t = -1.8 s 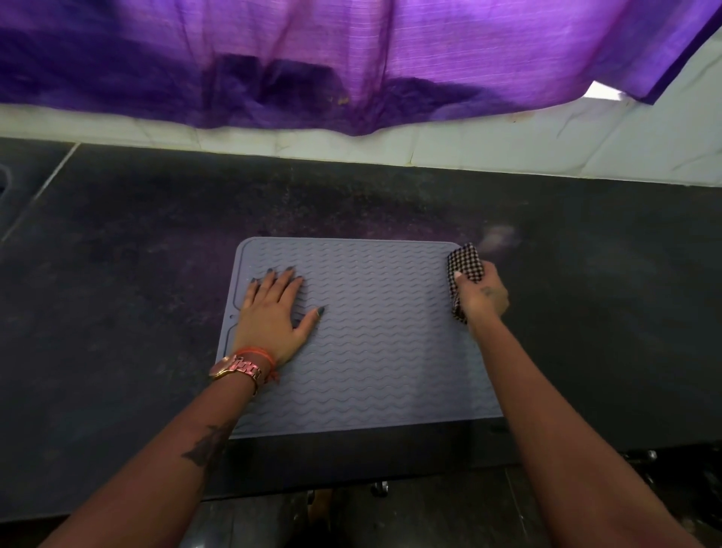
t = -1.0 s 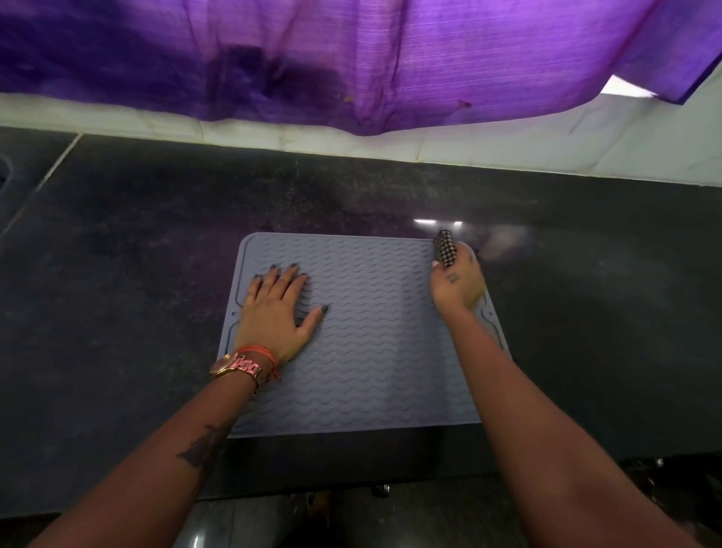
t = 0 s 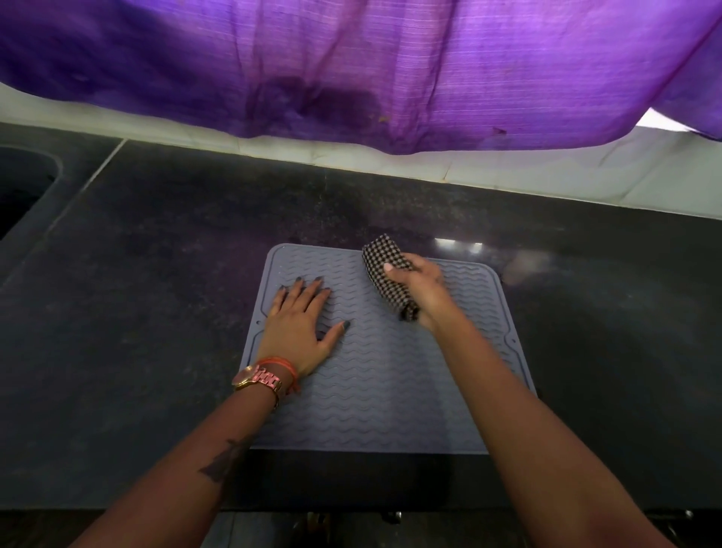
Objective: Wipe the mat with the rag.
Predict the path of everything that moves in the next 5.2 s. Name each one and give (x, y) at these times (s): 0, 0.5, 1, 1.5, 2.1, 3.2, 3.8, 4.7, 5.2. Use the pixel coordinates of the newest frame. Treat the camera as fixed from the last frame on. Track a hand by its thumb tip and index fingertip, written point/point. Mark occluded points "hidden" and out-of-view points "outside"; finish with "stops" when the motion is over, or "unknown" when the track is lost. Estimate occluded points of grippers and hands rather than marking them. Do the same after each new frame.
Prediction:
black and white checkered rag: (389, 276) (397, 272) (442, 274) (353, 274) (412, 301) (416, 295) (450, 284) (330, 277) (404, 272)
left hand: (346, 319)/(328, 284) (344, 319)/(327, 282) (298, 313)/(285, 282) (279, 318)/(262, 297) stops
right hand: (384, 269)/(391, 258) (393, 286)/(407, 263) (435, 274)/(448, 263) (346, 269)/(355, 257) (410, 299)/(408, 274) (406, 294)/(409, 276) (441, 270)/(433, 272) (321, 265)/(334, 255) (398, 261)/(415, 260)

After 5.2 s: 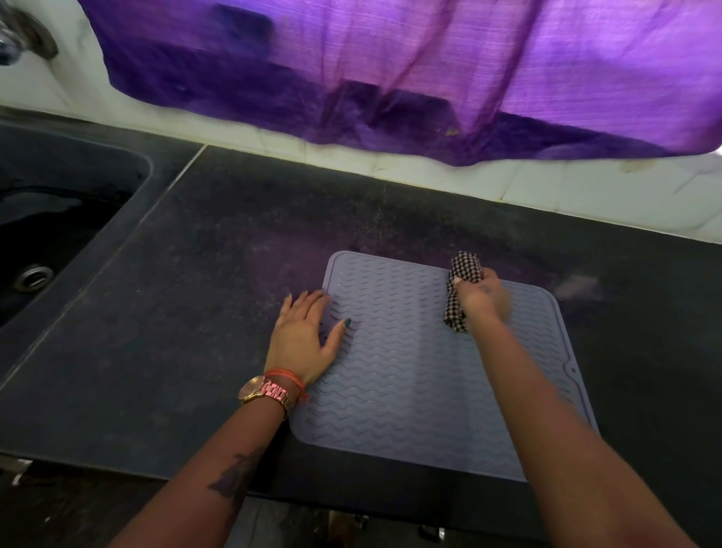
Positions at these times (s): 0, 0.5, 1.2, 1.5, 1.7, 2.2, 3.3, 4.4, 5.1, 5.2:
black and white checkered rag: (460, 288) (363, 267) (340, 272) (360, 258) (356, 263) (354, 276) (342, 340) (315, 414) (360, 453) (388, 449)
left hand: (343, 320)/(328, 297) (338, 315)/(326, 290) (338, 312)/(322, 284) (340, 310)/(319, 281) (340, 311)/(319, 281) (342, 311)/(319, 280) (319, 306)/(306, 282) (309, 327)/(287, 304) (318, 336)/(289, 302) (320, 336)/(290, 303)
right hand: (456, 277)/(472, 277) (357, 259)/(370, 257) (334, 268)/(347, 256) (345, 255)/(354, 230) (350, 265)/(347, 242) (350, 282)/(338, 260) (348, 352)/(333, 324) (331, 418)/(308, 390) (380, 458)/(351, 428) (398, 452)/(376, 423)

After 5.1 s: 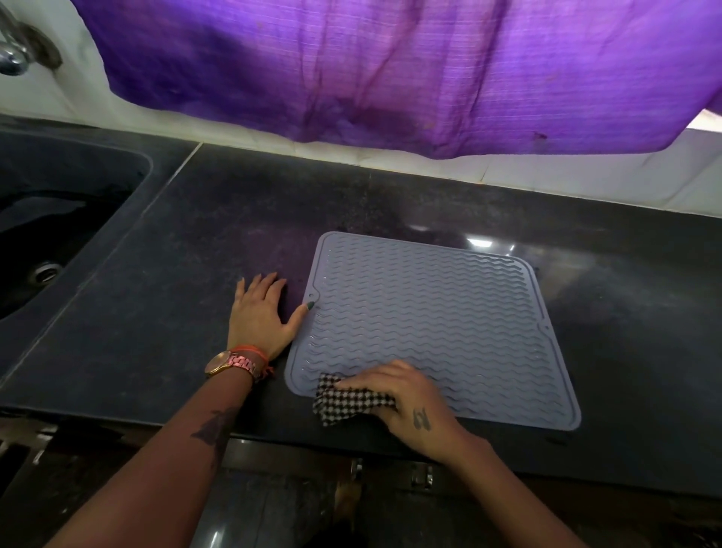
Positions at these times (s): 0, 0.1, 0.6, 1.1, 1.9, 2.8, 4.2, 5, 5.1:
black and white checkered rag: (347, 400) (374, 396) (411, 363) (373, 328) (405, 249) (438, 267) (485, 418) (502, 324) (496, 320)
left hand: (308, 302)/(282, 278) (310, 302)/(283, 278) (318, 291)/(290, 271) (321, 278)/(305, 263) (323, 276)/(304, 264) (324, 278)/(302, 265) (323, 282)/(298, 269) (331, 285)/(310, 264) (334, 288)/(315, 264)
right hand: (366, 405)/(339, 378) (383, 400)/(361, 374) (415, 377)/(399, 349) (382, 339)/(366, 314) (412, 262)/(401, 241) (457, 283)/(435, 261) (511, 429)/(479, 403) (531, 345)/(501, 318) (527, 335)/(496, 310)

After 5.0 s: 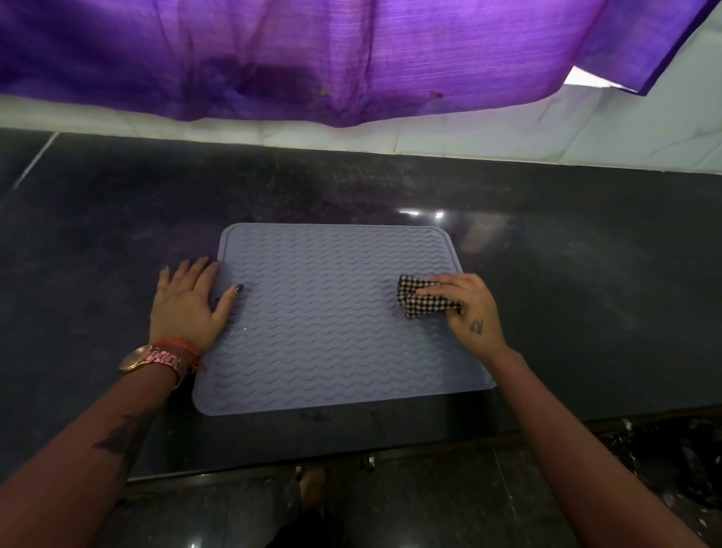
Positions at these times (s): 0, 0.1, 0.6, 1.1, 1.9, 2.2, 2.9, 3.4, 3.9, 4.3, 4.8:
black and white checkered rag: (423, 297) (417, 293) (405, 260) (413, 232) (430, 295) (434, 326) (440, 365) (441, 380) (426, 384) (393, 386) (269, 391)
left hand: (237, 286)/(214, 264) (241, 289)/(220, 264) (291, 274)/(273, 242) (305, 274)/(288, 246) (304, 277)/(288, 249) (305, 278)/(287, 248) (300, 285)/(279, 257) (296, 292)/(279, 264) (296, 292)/(280, 264) (297, 292)/(280, 264) (284, 286)/(279, 262)
right hand: (452, 313)/(421, 292) (447, 304)/(416, 284) (430, 270)/(403, 252) (432, 242)/(412, 227) (456, 312)/(428, 290) (460, 340)/(432, 319) (471, 383)/(438, 358) (468, 395)/(436, 372) (452, 403)/(422, 377) (418, 403)/(388, 378) (300, 411)/(264, 380)

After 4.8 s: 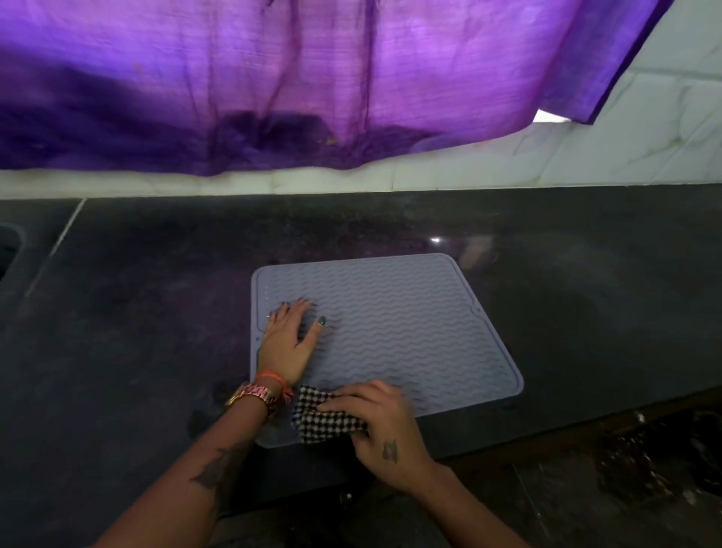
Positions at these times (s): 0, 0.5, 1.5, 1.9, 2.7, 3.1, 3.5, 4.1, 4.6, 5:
black and white checkered rag: (325, 416) (275, 437) (271, 285) (312, 272) (444, 263) (271, 311) (368, 295) (488, 270) (441, 300) (443, 284)
left hand: (319, 319)/(310, 297) (281, 292)/(303, 296) (267, 297)/(258, 278) (292, 297)/(273, 278) (293, 299)/(275, 282) (264, 292)/(244, 278) (273, 294)/(253, 279) (276, 294)/(255, 279) stops
right hand: (355, 432)/(320, 406) (301, 436)/(265, 425) (283, 294)/(275, 271) (316, 273)/(318, 258) (452, 262)/(455, 252) (273, 310)/(271, 294) (376, 295)/(374, 280) (493, 280)/(502, 265) (443, 300)/(439, 281) (457, 289)/(446, 269)

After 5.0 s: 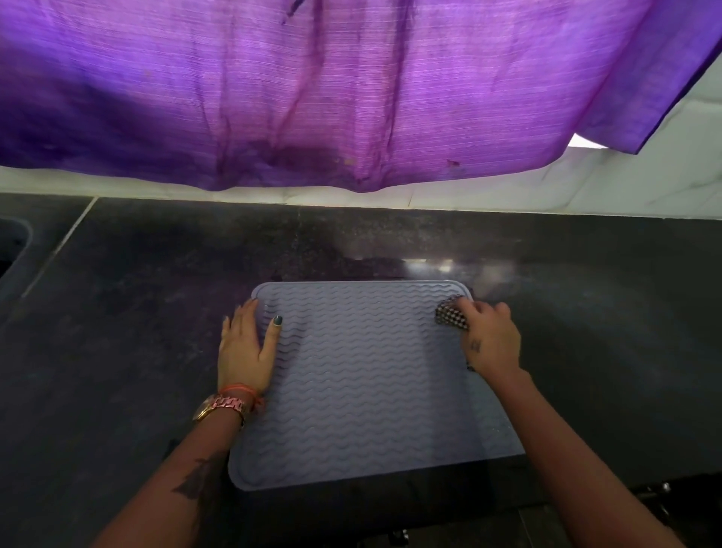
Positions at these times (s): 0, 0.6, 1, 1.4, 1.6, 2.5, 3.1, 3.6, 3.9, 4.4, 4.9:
black and white checkered rag: (453, 319) (533, 329) (460, 320) (530, 320) (481, 328) (316, 345) (283, 342) (278, 347) (288, 348) (388, 341) (268, 379)
left hand: (276, 319)/(254, 300) (276, 320)/(254, 300) (277, 320)/(257, 300) (279, 320)/(257, 300) (278, 320)/(256, 300) (260, 316)/(254, 298) (254, 318)/(251, 298) (250, 317)/(247, 296) (257, 315)/(251, 300) (267, 318)/(257, 301) (246, 339)/(239, 320)
right hand: (469, 326)/(459, 302) (533, 317)/(527, 306) (457, 330)/(452, 314) (526, 310)/(534, 302) (494, 308)/(475, 301) (332, 326)/(306, 327) (265, 346)/(299, 307) (265, 364)/(269, 321) (285, 358)/(289, 318) (393, 343)/(392, 310) (266, 395)/(267, 350)

